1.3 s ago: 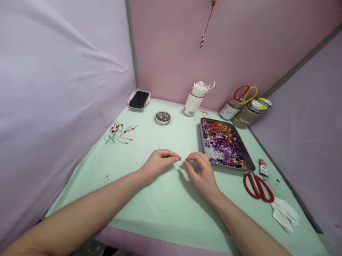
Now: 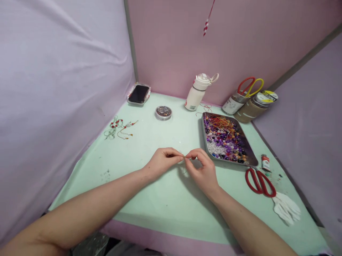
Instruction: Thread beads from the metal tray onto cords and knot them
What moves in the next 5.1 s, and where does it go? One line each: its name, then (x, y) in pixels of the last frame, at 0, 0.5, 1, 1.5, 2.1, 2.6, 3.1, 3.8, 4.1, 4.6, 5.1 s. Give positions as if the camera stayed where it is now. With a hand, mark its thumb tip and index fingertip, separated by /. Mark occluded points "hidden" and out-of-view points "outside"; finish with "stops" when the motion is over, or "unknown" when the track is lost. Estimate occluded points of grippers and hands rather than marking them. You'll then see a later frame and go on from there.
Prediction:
thin green cord with pale beads: (183, 161) (180, 160) (183, 158) (181, 158) (181, 156) (178, 154) (178, 158) (177, 156) (179, 158) (181, 160) (183, 160)
left hand: (183, 159)/(184, 159) (182, 157)/(183, 156) (182, 156)/(182, 156) (183, 155)/(182, 156) (182, 153)/(181, 153) (178, 149)/(179, 149) (179, 151)/(180, 151) (177, 148)/(177, 147) (181, 154)/(181, 154) (182, 157)/(184, 157) (180, 159)/(186, 162)
right hand: (188, 159)/(188, 160) (184, 161)/(185, 161) (189, 161)/(186, 159) (183, 162)/(182, 164) (180, 162)/(178, 165) (179, 168)/(180, 162) (178, 170)/(174, 173) (183, 171)/(177, 171) (181, 163)/(181, 169) (182, 161)/(181, 166) (182, 159)/(183, 166)

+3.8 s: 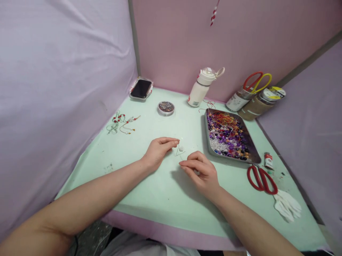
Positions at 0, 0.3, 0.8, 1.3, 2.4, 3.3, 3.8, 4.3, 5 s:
thin green cord with pale beads: (180, 151) (181, 153) (183, 154) (185, 155) (193, 154) (190, 153) (187, 153) stops
left hand: (179, 143)/(179, 142) (183, 149)/(184, 149) (184, 151)/(186, 152) (183, 154)/(188, 157) (189, 162)/(190, 161) (187, 156)/(190, 155) (186, 155)/(189, 153) (184, 150)/(186, 147) (184, 151)/(185, 151)
right hand: (185, 165)/(180, 166) (183, 158)/(184, 164) (184, 156)/(184, 161) (185, 154)/(185, 161) (208, 143)/(210, 146) (193, 150)/(193, 148) (189, 153)/(191, 153) (189, 154)/(190, 154) (190, 157)/(189, 154)

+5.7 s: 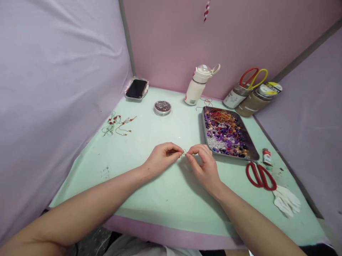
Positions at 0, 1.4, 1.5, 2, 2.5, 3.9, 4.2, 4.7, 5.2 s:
thin green cord with pale beads: (184, 154) (184, 155) (184, 155) (182, 158) (182, 152) (186, 163) (186, 163) (185, 159) (188, 164)
right hand: (188, 154)/(189, 158) (189, 152)/(190, 160) (188, 153)/(189, 160) (186, 153)/(188, 162) (190, 153)/(189, 152) (183, 156)/(184, 161) (183, 158)/(184, 161) (186, 154)/(186, 154) (188, 154)/(188, 156)

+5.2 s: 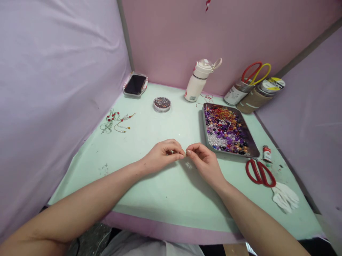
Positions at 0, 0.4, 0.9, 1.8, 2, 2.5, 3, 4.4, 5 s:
thin green cord with pale beads: (188, 161) (189, 163) (183, 152) (182, 152) (180, 153) (175, 156) (173, 148) (186, 154) (185, 154)
left hand: (183, 156)/(185, 157) (184, 159)/(187, 161) (182, 151)/(183, 151) (180, 151)/(182, 152) (180, 149)/(180, 149) (181, 150)/(181, 150) (177, 142)/(176, 141) (184, 156)/(184, 154) (184, 158)/(187, 157)
right hand: (188, 151)/(188, 153) (187, 151)/(186, 155) (190, 152)/(189, 152) (187, 151)/(187, 152) (188, 152)/(184, 151) (176, 161)/(171, 163) (174, 151)/(174, 156) (200, 143)/(200, 143) (189, 148)/(192, 149)

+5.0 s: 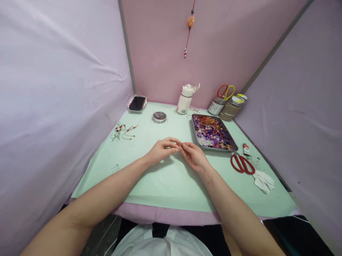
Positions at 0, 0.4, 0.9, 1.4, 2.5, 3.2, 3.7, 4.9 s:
left hand: (179, 150)/(181, 150) (177, 146)/(177, 146) (177, 147)/(178, 145) (177, 146)/(179, 144) (176, 144)/(175, 144) (177, 146)/(177, 146) (174, 144)/(174, 144) (174, 142)/(175, 141)
right hand: (182, 143)/(185, 145) (186, 143)/(186, 140) (179, 142)/(179, 144) (178, 145)/(179, 147) (179, 146)/(178, 147) (179, 146)/(180, 149) (180, 147)/(181, 149) (180, 146)/(178, 150)

